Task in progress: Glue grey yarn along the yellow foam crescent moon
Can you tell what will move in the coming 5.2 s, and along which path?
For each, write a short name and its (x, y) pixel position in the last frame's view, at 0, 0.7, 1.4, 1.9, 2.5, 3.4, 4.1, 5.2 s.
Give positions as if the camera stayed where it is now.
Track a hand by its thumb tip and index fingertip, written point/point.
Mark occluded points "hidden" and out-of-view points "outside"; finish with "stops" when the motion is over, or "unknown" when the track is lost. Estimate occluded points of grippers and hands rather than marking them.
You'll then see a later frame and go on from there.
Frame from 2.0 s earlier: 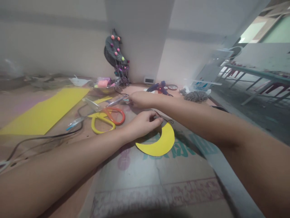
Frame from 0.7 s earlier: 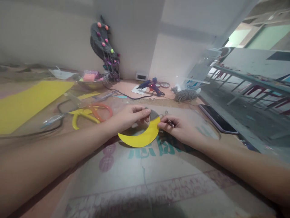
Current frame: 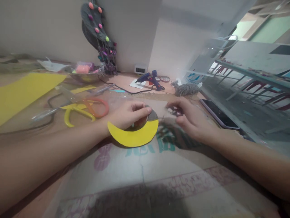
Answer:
small metal thread snips: (173, 111) (163, 115) (165, 113) (163, 114) (165, 112) (163, 114) stops
right hand: (170, 117)/(166, 110) (166, 116)/(161, 111) stops

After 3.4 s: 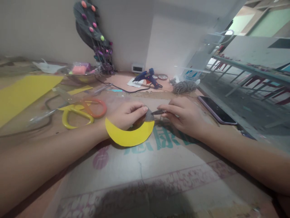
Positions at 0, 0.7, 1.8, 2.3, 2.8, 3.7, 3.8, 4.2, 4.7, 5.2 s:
small metal thread snips: (160, 112) (160, 113) (159, 113) (160, 113) (160, 113) (160, 113) (160, 112) (161, 112) (160, 113) (170, 108)

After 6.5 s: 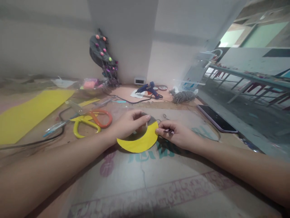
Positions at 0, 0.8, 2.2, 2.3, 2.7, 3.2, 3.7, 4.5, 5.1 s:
yellow foam crescent moon with grey yarn tip: (145, 144) (146, 142) (145, 148) (145, 149) (145, 150) (144, 149) stops
small metal thread snips: (167, 130) (168, 129) (163, 122) (161, 122) (157, 123) stops
left hand: (152, 117)/(147, 124) (152, 120)/(147, 126) (150, 117)/(144, 126) (150, 117)/(144, 126) stops
right hand: (155, 130)/(160, 136) (155, 130)/(159, 135) (163, 124)/(160, 119) (162, 124)/(157, 119) (160, 125)/(156, 122) stops

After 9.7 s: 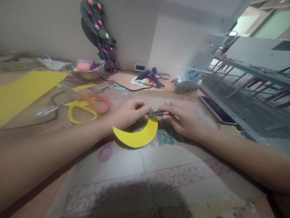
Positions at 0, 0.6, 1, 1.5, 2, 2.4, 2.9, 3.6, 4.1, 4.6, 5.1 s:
yellow foam crescent moon with grey yarn tip: (145, 137) (144, 138) (147, 134) (150, 129) (151, 130) (151, 131) (153, 127) (153, 132) (152, 131) (152, 136) (152, 137)
small metal thread snips: (159, 113) (158, 115) (173, 116) (170, 111) (170, 109) (168, 110) (169, 111) (169, 111) (168, 111) (164, 112) (161, 114)
right hand: (163, 116)/(158, 112) (161, 116)/(158, 114) (163, 120)/(166, 115) (161, 113)/(162, 119) (160, 112)/(163, 118) (159, 113)/(162, 120) (159, 112)/(161, 119) (159, 113)/(163, 119) (159, 113)/(162, 120) (165, 113)/(161, 109) (164, 114)/(160, 110)

